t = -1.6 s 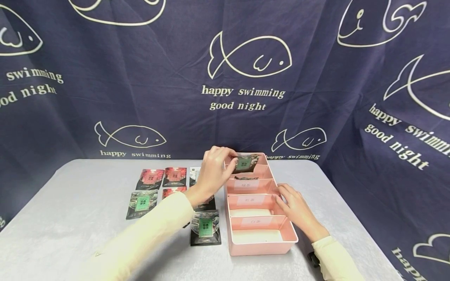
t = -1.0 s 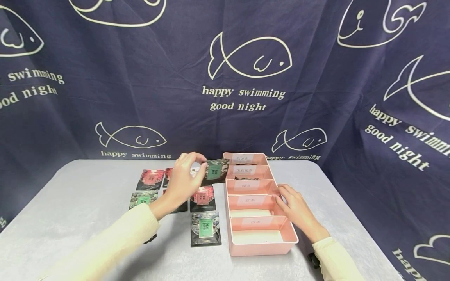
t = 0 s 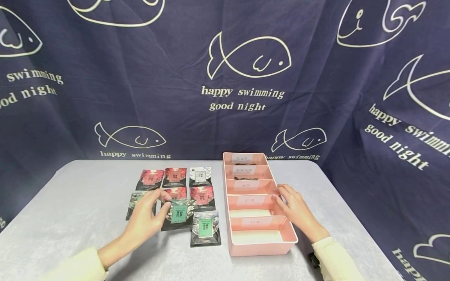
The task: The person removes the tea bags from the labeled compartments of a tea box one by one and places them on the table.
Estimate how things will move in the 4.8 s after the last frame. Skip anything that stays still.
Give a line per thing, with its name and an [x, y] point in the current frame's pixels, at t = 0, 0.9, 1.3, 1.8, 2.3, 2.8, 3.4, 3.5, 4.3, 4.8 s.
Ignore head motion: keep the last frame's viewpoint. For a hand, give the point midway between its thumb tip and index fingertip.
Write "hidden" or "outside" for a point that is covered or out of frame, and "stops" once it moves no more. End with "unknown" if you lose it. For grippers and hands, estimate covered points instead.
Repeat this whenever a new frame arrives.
teal and black tea bag: [179, 214] [170, 231] [169, 233] [173, 240] stops
left hand: [173, 204] [166, 218] [164, 218] [166, 217] [171, 210] [196, 200] [222, 184] [226, 182] [243, 180] [243, 181]

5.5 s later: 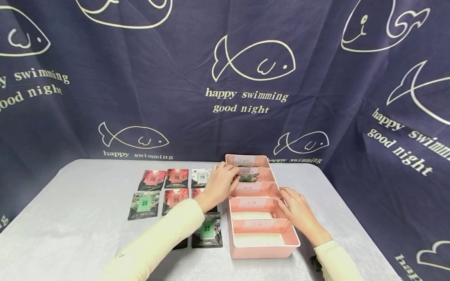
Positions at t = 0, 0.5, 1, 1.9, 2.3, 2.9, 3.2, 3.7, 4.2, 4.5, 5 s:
teal and black tea bag: [248, 177] [247, 174] [229, 180] [181, 207] [160, 225] [143, 236] stops
left hand: [244, 176] [242, 171] [225, 175] [174, 201] [155, 215] [135, 225] [130, 225] [132, 223] [137, 219] [141, 219] [165, 209]

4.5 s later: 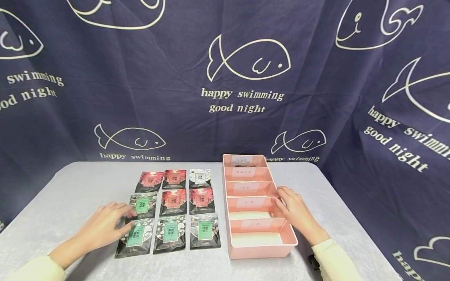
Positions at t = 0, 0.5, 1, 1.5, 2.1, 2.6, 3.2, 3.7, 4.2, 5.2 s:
yellow and brown tea bag: [243, 165] [243, 165] [243, 165] [243, 165] [243, 165] [243, 165] [243, 165] [243, 166] [243, 166] [241, 155]
left hand: [138, 220] [162, 211] [194, 204] [216, 185] [234, 170] [238, 167] [240, 168] [241, 168] [240, 166] [236, 150]

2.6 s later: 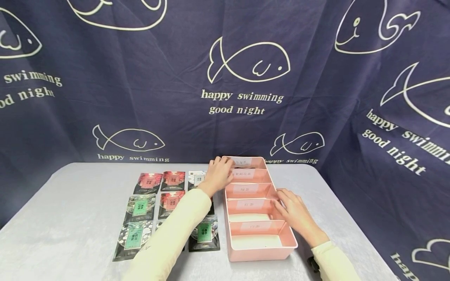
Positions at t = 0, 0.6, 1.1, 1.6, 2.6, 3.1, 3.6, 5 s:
yellow and brown tea bag: [242, 167] [242, 167] [242, 167] [243, 168] [241, 157] [226, 161] [203, 172] [120, 199]
left hand: [237, 169] [240, 169] [241, 169] [239, 168] [236, 152] [222, 155] [199, 165] [114, 187]

